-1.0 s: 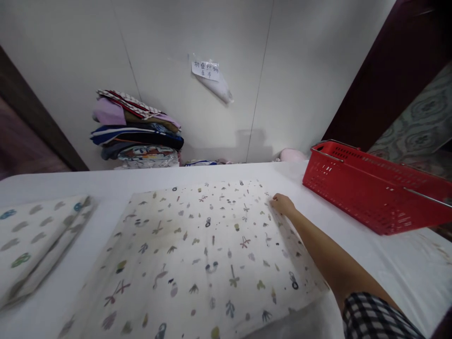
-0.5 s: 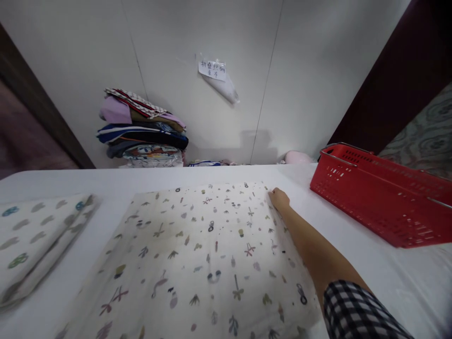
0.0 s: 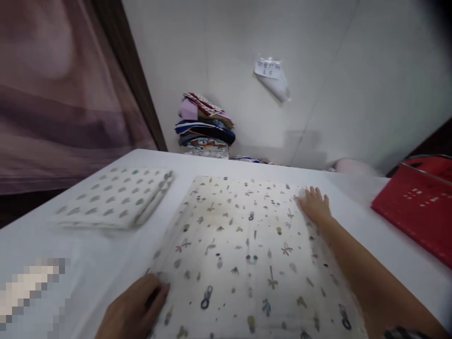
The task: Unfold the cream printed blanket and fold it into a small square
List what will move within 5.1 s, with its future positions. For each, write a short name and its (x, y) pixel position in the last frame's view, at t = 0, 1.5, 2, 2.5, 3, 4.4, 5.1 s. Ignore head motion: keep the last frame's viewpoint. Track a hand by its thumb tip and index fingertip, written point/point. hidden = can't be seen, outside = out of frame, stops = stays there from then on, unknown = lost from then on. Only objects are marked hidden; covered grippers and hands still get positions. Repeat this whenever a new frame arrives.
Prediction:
cream printed blanket: (244, 235) (243, 218) (251, 241) (253, 239) (252, 237) (251, 238) (245, 225)
right hand: (298, 200)/(304, 193) (377, 325)/(379, 304) outside/(373, 310) outside/(296, 329) outside/(297, 335) outside/(297, 322) (389, 331)/(369, 307)

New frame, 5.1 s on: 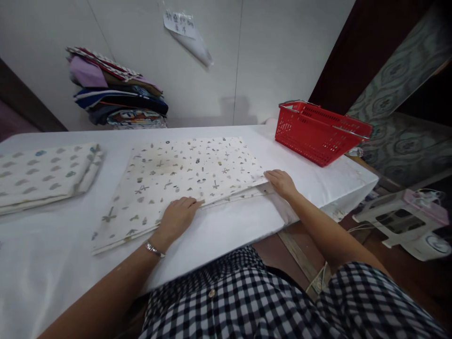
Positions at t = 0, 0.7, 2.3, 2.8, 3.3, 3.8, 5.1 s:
cream printed blanket: (192, 169) (191, 170) (193, 175) (193, 177) (192, 176) (195, 178) (189, 159)
left hand: (193, 209)/(202, 205) (204, 205)/(211, 201) (123, 196)/(114, 189) (146, 175)/(139, 167) (137, 151)/(132, 152) (138, 147)/(135, 147) (167, 192)/(165, 186)
right hand: (268, 183)/(262, 179) (273, 191)/(268, 185) (238, 181)/(236, 170) (236, 180)/(232, 172) (238, 155)/(239, 152) (237, 146)/(241, 144) (271, 170)/(271, 168)

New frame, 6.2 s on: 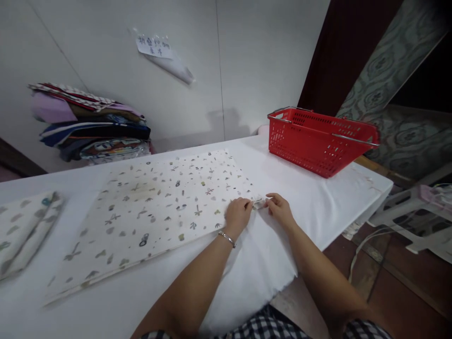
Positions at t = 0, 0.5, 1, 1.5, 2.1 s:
left hand: (251, 202)/(251, 208) (251, 203)/(252, 203) (257, 198)/(258, 201) (261, 202)/(260, 204) (253, 210)/(255, 203)

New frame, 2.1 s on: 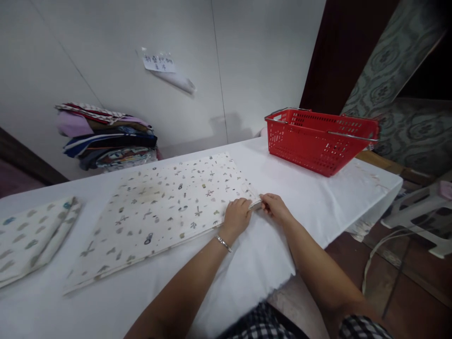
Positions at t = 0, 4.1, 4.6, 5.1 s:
cream printed blanket: (175, 196) (163, 201) (164, 203) (174, 208)
left hand: (250, 210)/(252, 203) (151, 248)/(167, 235) (152, 248)/(168, 235) (98, 273)/(114, 248)
right hand: (259, 195)/(263, 203) (253, 205)/(258, 206) (269, 206)/(271, 208) (272, 208)/(275, 214)

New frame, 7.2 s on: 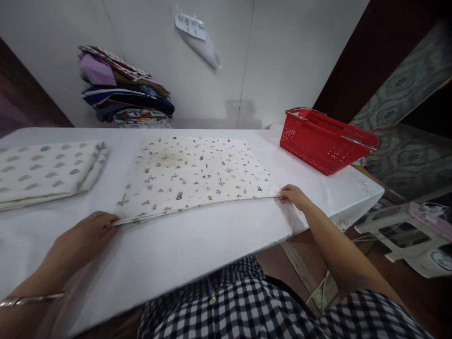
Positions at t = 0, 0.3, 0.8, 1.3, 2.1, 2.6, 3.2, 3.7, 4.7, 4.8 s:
left hand: (115, 226)/(119, 222) (149, 219)/(145, 212) (208, 205)/(211, 203) (207, 202)/(209, 206) (222, 208)/(223, 209) (226, 203)/(226, 204) (226, 198)/(226, 200) (232, 198)/(232, 199) stops
right hand: (279, 193)/(281, 191) (274, 191)/(271, 189) (238, 201)/(235, 200) (239, 199)/(235, 201) (239, 194)/(237, 194) (239, 195)/(236, 195) (239, 198)/(235, 196) (241, 197)/(236, 194) (263, 197)/(260, 198) (262, 198)/(260, 198)

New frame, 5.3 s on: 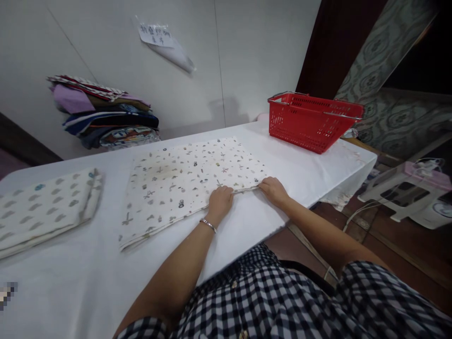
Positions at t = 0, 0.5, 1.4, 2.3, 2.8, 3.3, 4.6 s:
left hand: (232, 194)/(233, 195) (232, 195)/(233, 196) (232, 192)/(233, 188) (232, 193)/(233, 190) (233, 195)/(235, 193) (250, 188)/(254, 185) (257, 187)/(257, 183)
right hand: (260, 187)/(259, 189) (260, 186)/(259, 185) (259, 184)/(257, 186) (259, 187)/(257, 188) (261, 186)/(259, 188) (260, 185)/(258, 186) (271, 179)/(267, 180)

